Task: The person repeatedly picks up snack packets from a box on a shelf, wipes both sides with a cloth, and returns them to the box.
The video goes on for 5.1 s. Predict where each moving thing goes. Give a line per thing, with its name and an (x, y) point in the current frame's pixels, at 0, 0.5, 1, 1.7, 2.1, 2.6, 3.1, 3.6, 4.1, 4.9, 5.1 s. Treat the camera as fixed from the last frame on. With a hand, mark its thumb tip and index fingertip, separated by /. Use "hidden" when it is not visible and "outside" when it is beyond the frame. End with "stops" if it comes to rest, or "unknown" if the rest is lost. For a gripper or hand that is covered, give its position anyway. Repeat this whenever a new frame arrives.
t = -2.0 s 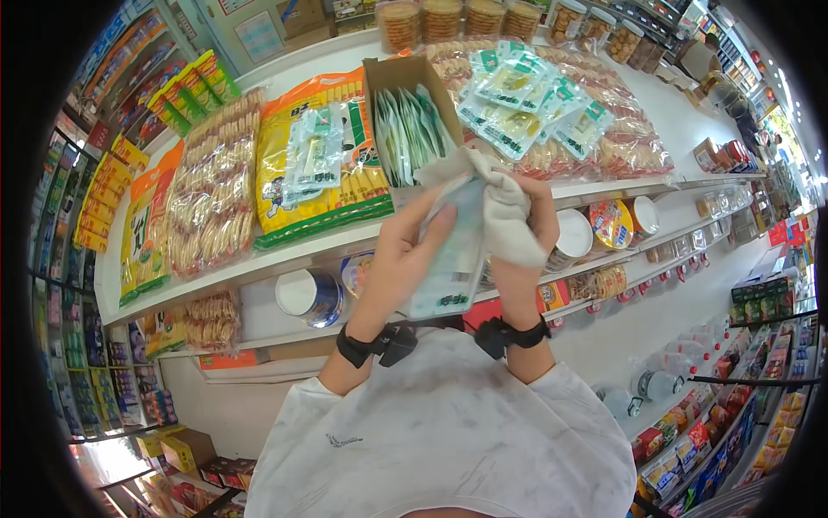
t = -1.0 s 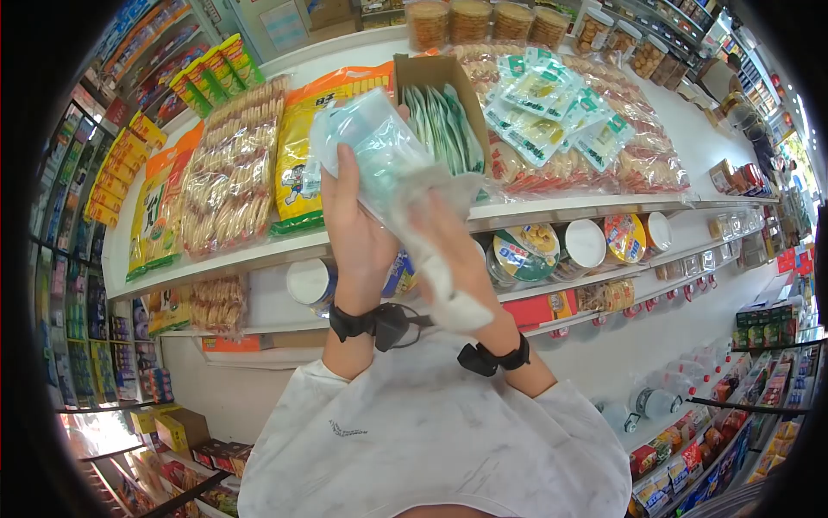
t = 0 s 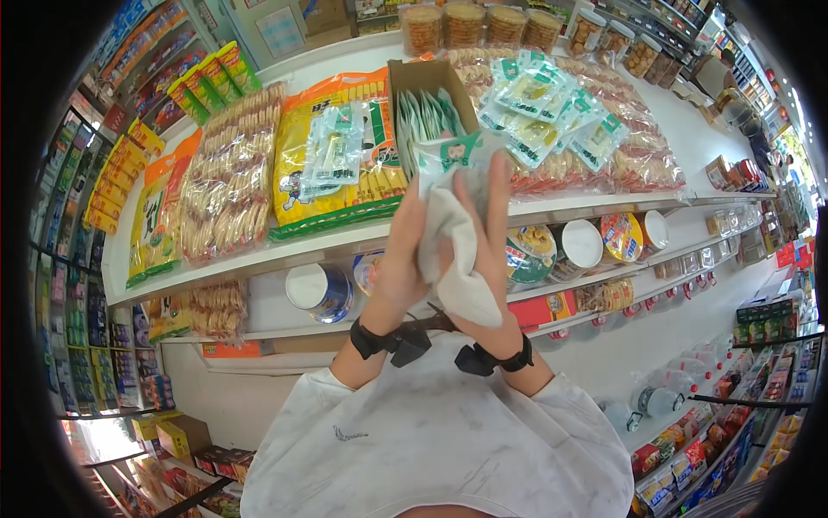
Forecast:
off-white wiping cloth: (458, 253) (455, 234) (482, 199) (488, 243) (522, 245) (516, 260) (583, 200) (581, 195) (577, 211) (458, 254) (431, 258)
green and white snack packet: (453, 181) (454, 178) (453, 255) (394, 191) (425, 213) (422, 222) (523, 135) (537, 87) stops
green and white snack packet: hidden hidden hidden hidden hidden hidden hidden hidden (380, 107) (376, 184) (412, 181)
left hand: (414, 202)/(433, 158) (397, 186)/(445, 163) (435, 191)/(464, 185) (346, 163)/(370, 143) (370, 158)/(377, 173) (385, 158)/(366, 129) (408, 151)/(401, 136) (434, 143)/(419, 142) (392, 131)/(393, 134) (360, 191)/(364, 167) (365, 210)/(397, 180)
right hand: (441, 233)/(468, 172) (419, 259)/(421, 192) (459, 196)/(457, 155) (479, 235)/(468, 220) (490, 230)/(497, 210) (490, 249)/(492, 222) (554, 179)/(560, 169) (575, 188)/(576, 176) (568, 209)/(563, 197) (424, 261)/(437, 207) (390, 288)/(403, 202)

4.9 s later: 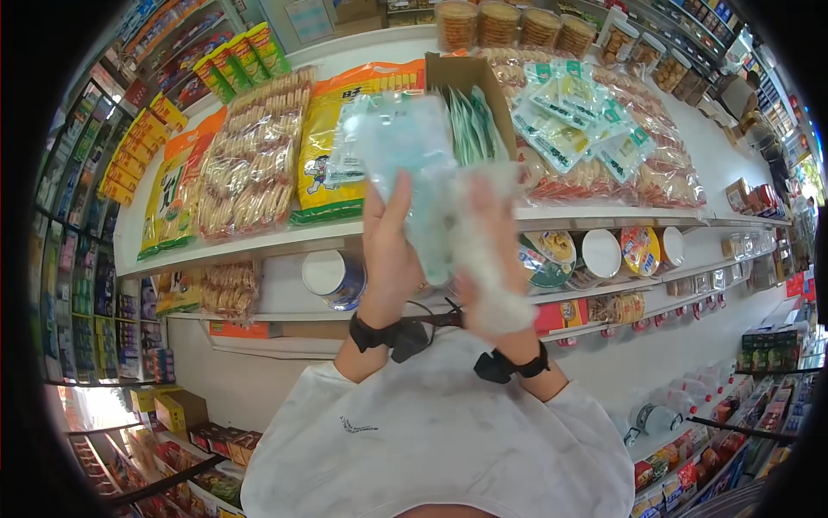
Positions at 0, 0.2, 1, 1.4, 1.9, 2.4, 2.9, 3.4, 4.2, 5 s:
off-white wiping cloth: (486, 253) (461, 254) (518, 254) (531, 262) (493, 248) (449, 294) (522, 273) (557, 254) (631, 169) (640, 250)
green and white snack packet: (410, 175) (443, 175) (455, 213) (476, 208) (476, 188) (390, 176) (454, 173) (444, 169) (564, 93) (564, 93)
left hand: (395, 180)/(398, 157) (398, 200)/(431, 173) (443, 185)/(441, 151) (482, 200)/(443, 143) (440, 242)/(475, 200) (361, 178)/(389, 151) (459, 218)/(460, 195) (484, 218)/(484, 207) (530, 316)/(512, 293) (487, 150)/(473, 141)
right hand: (452, 256)/(469, 203) (417, 280)/(439, 195) (485, 254)/(490, 220) (496, 238)/(521, 212) (449, 263)/(490, 177) (446, 276)/(440, 232) (495, 250)/(494, 242) (543, 234)/(536, 231) (629, 152)/(639, 150) (648, 243)/(653, 235)

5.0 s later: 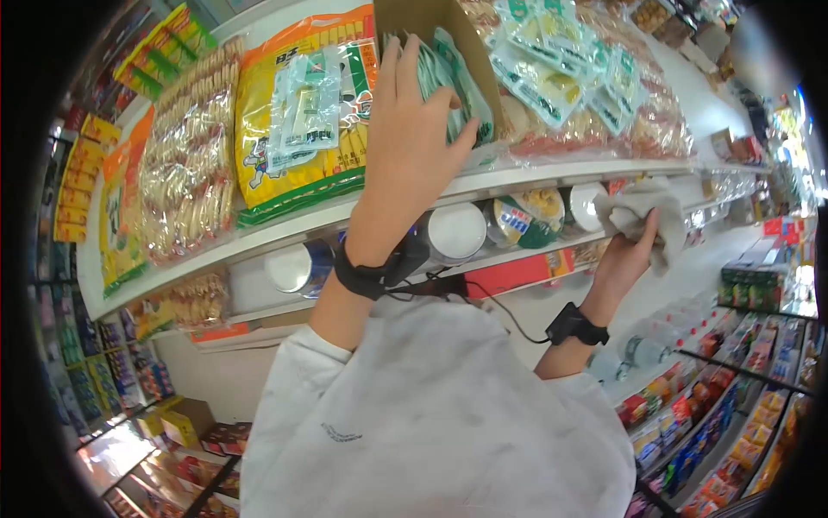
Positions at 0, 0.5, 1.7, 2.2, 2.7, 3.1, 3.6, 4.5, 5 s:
off-white wiping cloth: (644, 218) (632, 229) (469, 278) (287, 327) (466, 280) (543, 353) (605, 373) (523, 347) (574, 324)
green and white snack packet: hidden (420, 72) (373, 279) (254, 278) (349, 336) (498, 340) (575, 356) (418, 297) (553, 263)
left hand: (467, 110)/(448, 100) (457, 106)/(444, 107) (382, 290)/(368, 230) (239, 319)/(271, 256) (360, 337)/(363, 301) (492, 345)/(466, 307) (556, 371)/(580, 361) (392, 318)/(429, 286) (263, 490)/(216, 465)
right hand: (654, 212)/(657, 200) (646, 225)/(650, 213) (415, 297)/(425, 263) (275, 327)/(261, 259) (444, 291)/(442, 244) (503, 351)/(508, 328) (582, 375)/(581, 349) (485, 358)/(493, 323) (564, 303)/(585, 279)

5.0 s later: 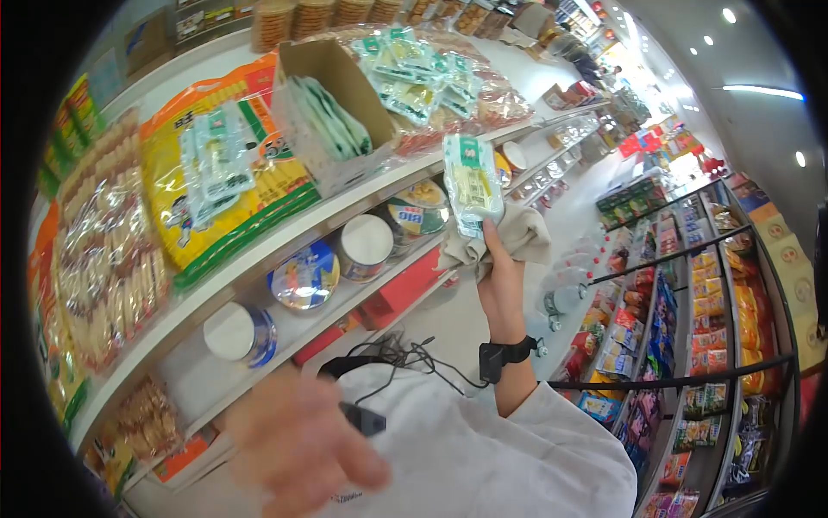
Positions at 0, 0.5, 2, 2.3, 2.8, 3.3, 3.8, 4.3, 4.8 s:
off-white wiping cloth: (502, 240) (509, 187) (539, 257) (545, 261) (574, 276) (533, 215) (504, 195) (496, 196) (464, 148)
green and white snack packet: (472, 184) (479, 142) hidden hidden hidden (411, 48) stops
green and white snack packet: hidden hidden hidden hidden hidden hidden hidden (349, 88) (435, 80)
left hand: (375, 479)/(313, 458) (394, 424)/(300, 457) (395, 18)/outside (334, 4)/outside outside (388, 78)/(372, 72) (356, 108)/(339, 117) (352, 89)/(340, 94) (424, 115)/(415, 105)
right hand: (487, 225)/(492, 208) (500, 173)/(502, 160) (557, 251)/(557, 245) (564, 256)/(564, 251) (586, 272)/(582, 270) (549, 212)/(546, 206) (517, 191)/(518, 185) (505, 190)/(501, 185) (454, 160)/(450, 114)

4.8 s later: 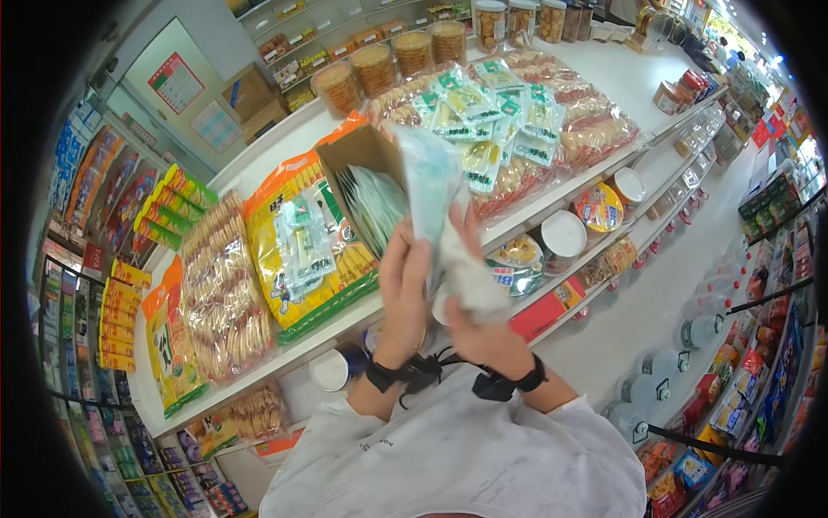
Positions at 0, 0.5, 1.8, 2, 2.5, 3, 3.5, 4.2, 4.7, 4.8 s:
off-white wiping cloth: (468, 265) (485, 228) (566, 248) (551, 262) (520, 245) (535, 264) (550, 232) (538, 176) (545, 203) (541, 208)
green and white snack packet: (428, 188) (452, 185) (485, 258) (494, 249) (472, 284) (478, 256) (491, 199) (496, 115) stops
left hand: (412, 241)/(415, 221) (445, 249)/(447, 208) (495, 272)/(486, 239) (498, 265)/(468, 213) (479, 252)/(488, 236) (458, 218)/(458, 193) (419, 207)/(416, 200) (383, 200)/(361, 196) (380, 197)/(368, 205) (377, 192)/(368, 204)
right hand: (447, 288)/(457, 220) (453, 265)/(470, 191) (524, 240)/(535, 216) (536, 234)/(545, 212) (493, 255)/(494, 215) (501, 256)/(504, 238) (514, 233)/(516, 217) (541, 173)/(541, 167) (547, 203)/(554, 190) (547, 205)/(552, 194)

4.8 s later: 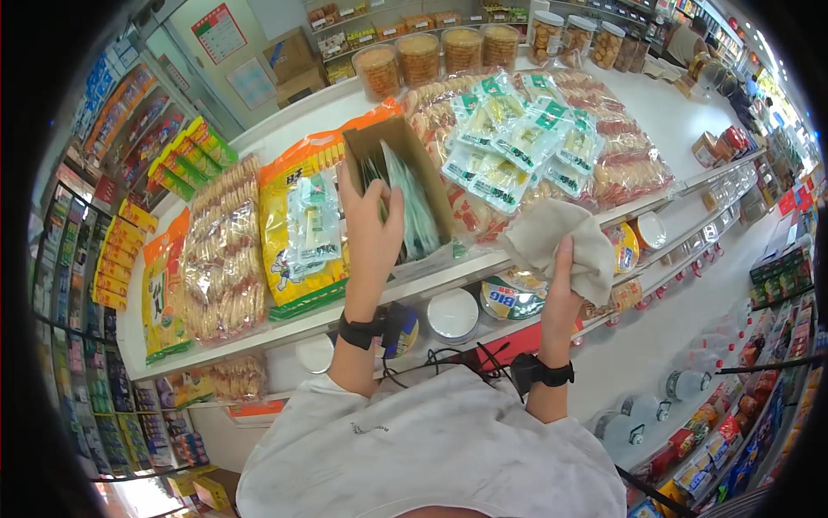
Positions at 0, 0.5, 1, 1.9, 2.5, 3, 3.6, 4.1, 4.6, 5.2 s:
off-white wiping cloth: (560, 243) (553, 256) (537, 292) (553, 261) (537, 296) (496, 286) (560, 206) (557, 224) (557, 239) (536, 271)
green and white snack packet: (375, 188) (383, 193) (456, 231) (485, 300) (500, 227) (411, 179) (515, 136) (512, 118) stops
green and white snack packet: hidden hidden hidden hidden hidden hidden hidden (369, 179) (381, 188) (470, 207)
left hand: (397, 192)/(385, 203) (366, 206)/(370, 194) (468, 252)/(455, 204) (512, 289)/(526, 253) (509, 286)/(515, 207) (407, 192)/(431, 171) (395, 193)/(379, 171) (399, 196)/(385, 200) (369, 185)/(360, 197) (439, 225)/(444, 218)
right hand: (567, 243)/(574, 232) (544, 277)/(559, 253) (507, 296)/(509, 263) (538, 255)/(542, 212) (504, 294)/(522, 230) (471, 318)/(476, 265) (539, 200)/(537, 201) (549, 253)/(572, 215) (559, 252)/(564, 232) (516, 269)/(512, 246)

